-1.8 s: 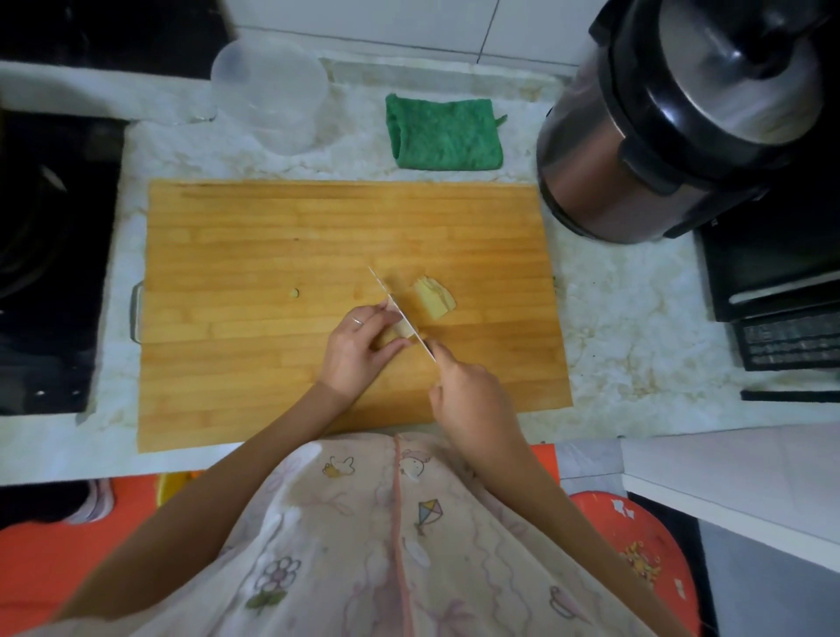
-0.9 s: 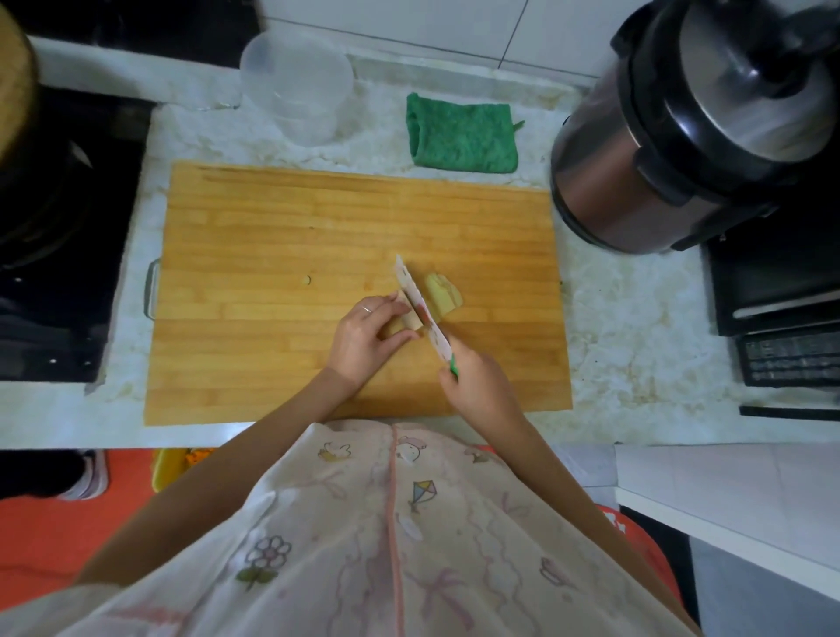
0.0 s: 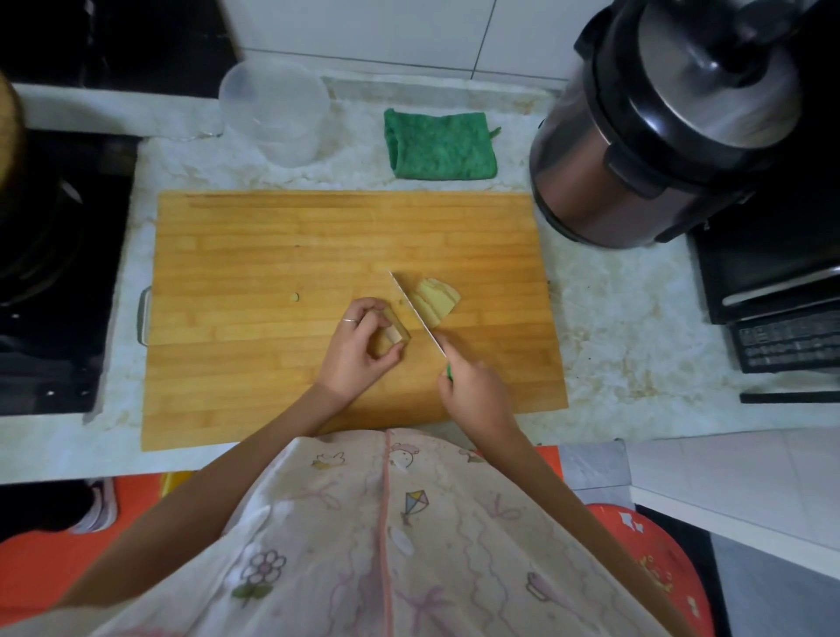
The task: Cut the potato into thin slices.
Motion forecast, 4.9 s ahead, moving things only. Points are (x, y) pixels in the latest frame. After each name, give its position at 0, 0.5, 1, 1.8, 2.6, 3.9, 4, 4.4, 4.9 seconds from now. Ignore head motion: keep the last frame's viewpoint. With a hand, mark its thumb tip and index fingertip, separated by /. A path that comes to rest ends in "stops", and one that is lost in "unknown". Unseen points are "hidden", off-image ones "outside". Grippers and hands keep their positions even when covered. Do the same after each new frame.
patterned knife with green handle: (421, 320) (419, 316) (394, 326) (390, 324) (395, 324) (403, 318) (405, 318) (403, 317) (419, 314)
right hand: (445, 367)/(439, 323) (446, 367)/(435, 324) (429, 375)/(417, 324) (431, 372)/(415, 322) (427, 378)/(416, 327) (422, 367)/(417, 323) (423, 367)/(417, 326) (424, 366)/(416, 322) (439, 366)/(430, 329)

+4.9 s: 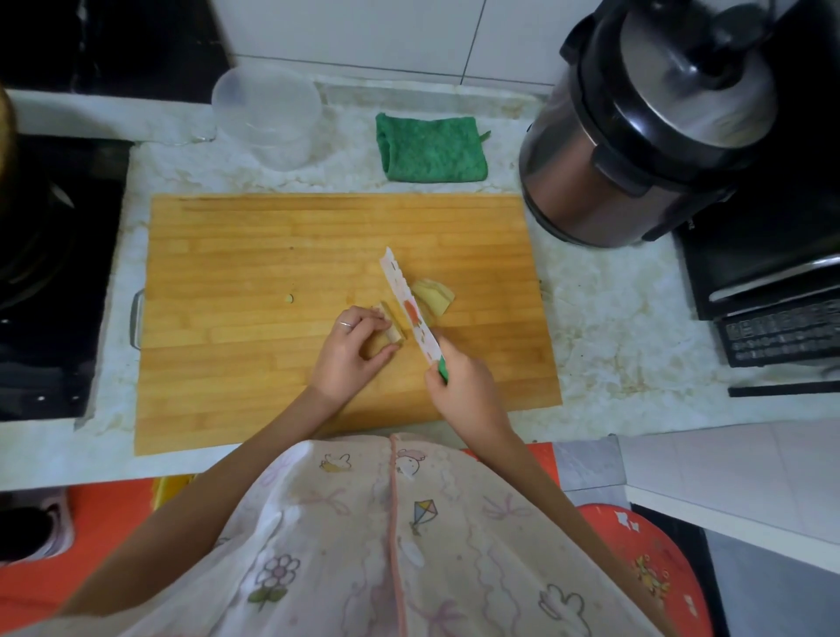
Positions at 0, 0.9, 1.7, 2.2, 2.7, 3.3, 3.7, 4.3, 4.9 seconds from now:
patterned knife with green handle: (413, 313) (398, 318) (387, 325) (387, 325) (388, 323) (396, 324) (398, 323) (390, 318) (390, 314)
right hand: (434, 363)/(424, 328) (425, 367)/(413, 327) (422, 370)/(409, 327) (426, 372)/(411, 325) (423, 374)/(411, 327) (426, 378)/(411, 329) (427, 377)/(416, 331) (421, 368)/(409, 322) (417, 363)/(406, 318)

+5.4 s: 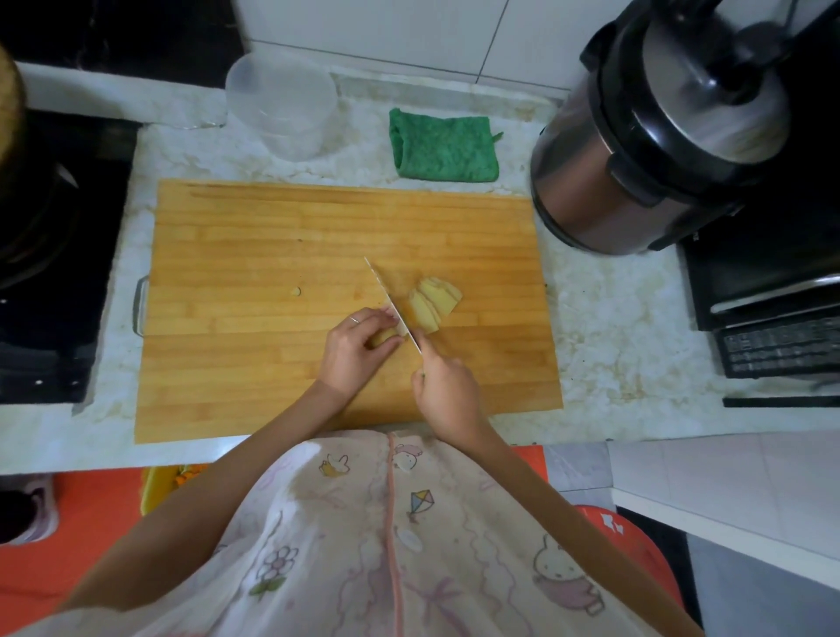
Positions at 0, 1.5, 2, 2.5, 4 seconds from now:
patterned knife with green handle: (398, 313) (420, 315) (450, 302) (420, 330) (409, 337)
right hand: (422, 365)/(417, 318) (439, 360)/(431, 336) (461, 350)/(452, 340) (442, 376)/(444, 383) (438, 385)/(429, 340)

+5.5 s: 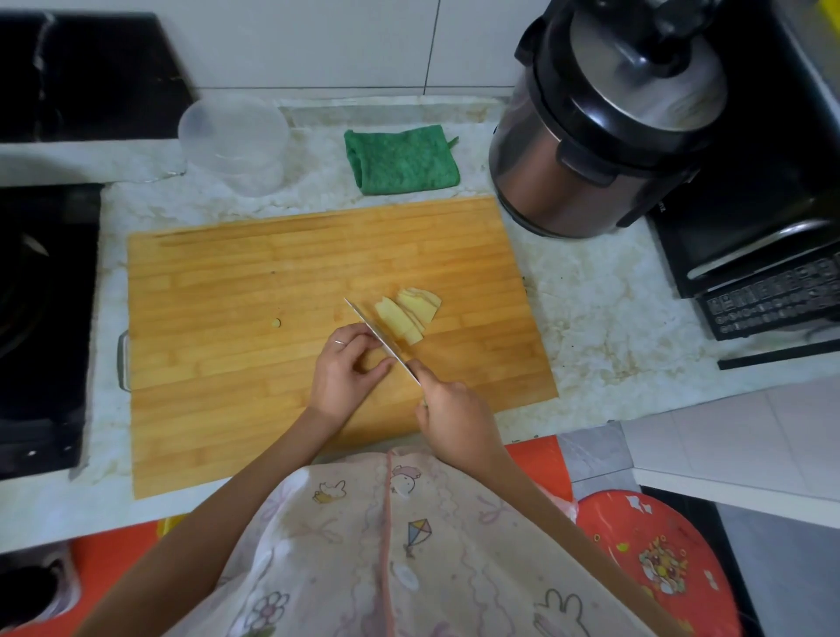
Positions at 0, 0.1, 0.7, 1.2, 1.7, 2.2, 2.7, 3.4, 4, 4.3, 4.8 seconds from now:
patterned knife with green handle: (386, 344) (386, 343) (386, 339) (387, 334) (384, 329) (411, 352) (452, 320) (404, 350) (413, 339) (413, 347) (419, 353)
left hand: (391, 355)/(377, 348) (392, 355)/(377, 348) (392, 354)/(377, 348) (392, 354)/(377, 348) (389, 354)/(377, 347) (385, 360)/(360, 335) (379, 370)/(362, 336) (378, 360)/(371, 342) (375, 379)/(367, 356) (376, 379)/(370, 336) (380, 377)/(376, 342)
right hand: (423, 393)/(406, 348) (423, 393)/(406, 348) (423, 383)/(405, 339) (420, 377)/(405, 336) (413, 370)/(403, 333) (435, 387)/(417, 344) (467, 373)/(461, 337) (433, 390)/(428, 391) (436, 379)/(437, 392) (437, 386)/(439, 405) (440, 396)/(436, 405)

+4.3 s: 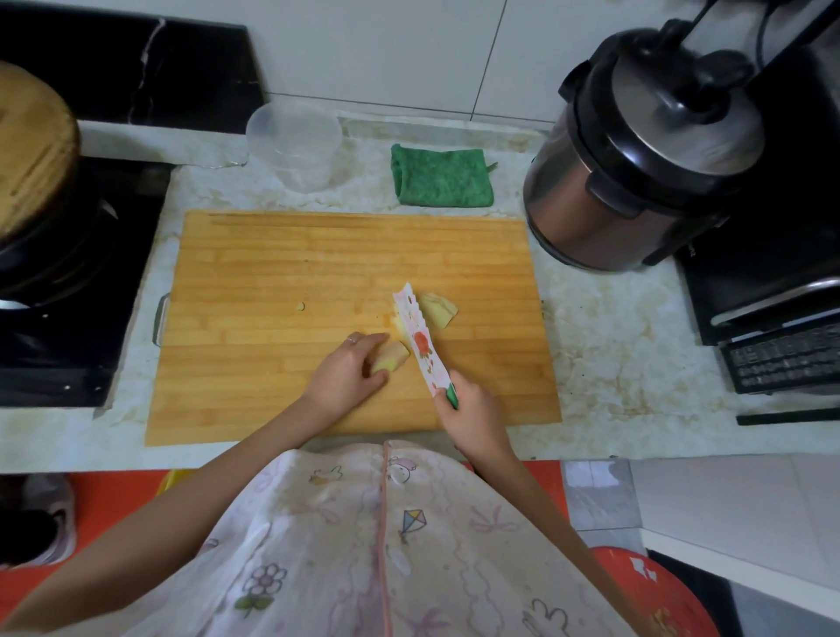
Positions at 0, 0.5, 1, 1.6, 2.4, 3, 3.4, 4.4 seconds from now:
patterned knife with green handle: (423, 344) (427, 351) (401, 355) (401, 354) (396, 360) stops
left hand: (384, 372)/(384, 332) (388, 371)/(389, 337) (383, 353)/(376, 340) (375, 353)/(375, 342) (378, 349)/(374, 344) (377, 348)/(373, 343) (377, 347)/(374, 343) (373, 352)/(372, 346)
right hand: (440, 386)/(438, 402) (441, 396)/(436, 404) (418, 399)/(419, 405) (421, 403)/(424, 407) (425, 409)/(412, 371) (426, 406)/(416, 379) stops

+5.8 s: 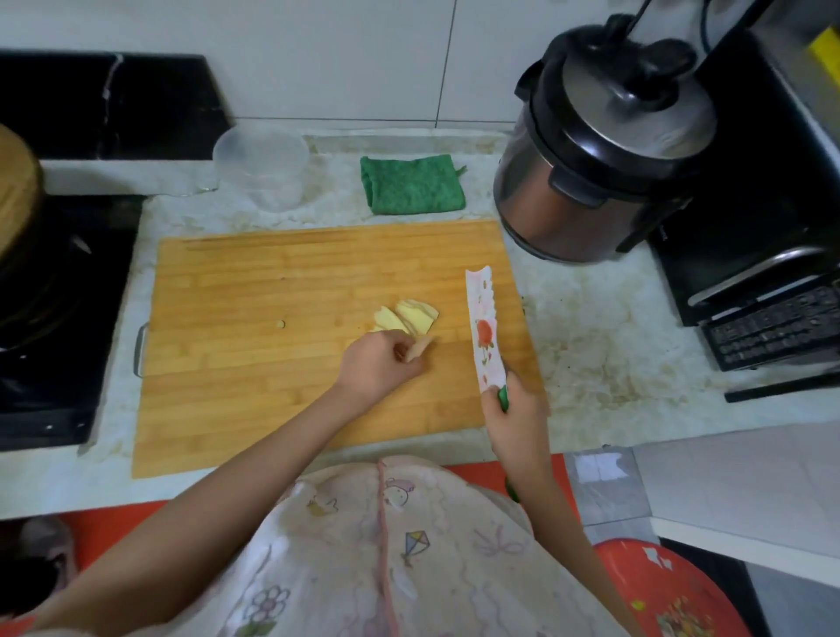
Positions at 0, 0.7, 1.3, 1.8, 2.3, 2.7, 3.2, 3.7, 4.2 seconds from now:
patterned knife with green handle: (486, 335) (385, 359) (400, 351) (388, 357) (380, 361) (371, 355) stops
peeled potato chunk: (417, 348) (374, 363) (370, 357) (357, 353) (364, 361) stops
left hand: (420, 356)/(415, 350) (364, 360)/(355, 354) (374, 372)/(361, 326) (365, 368)/(346, 366) (355, 357)/(353, 372) stops
right hand: (491, 387)/(486, 366) (410, 398)/(405, 399) (420, 393)/(418, 400) (410, 397)/(403, 399) (406, 405)/(414, 413) (398, 399)/(388, 377) (395, 399)/(386, 374) stops

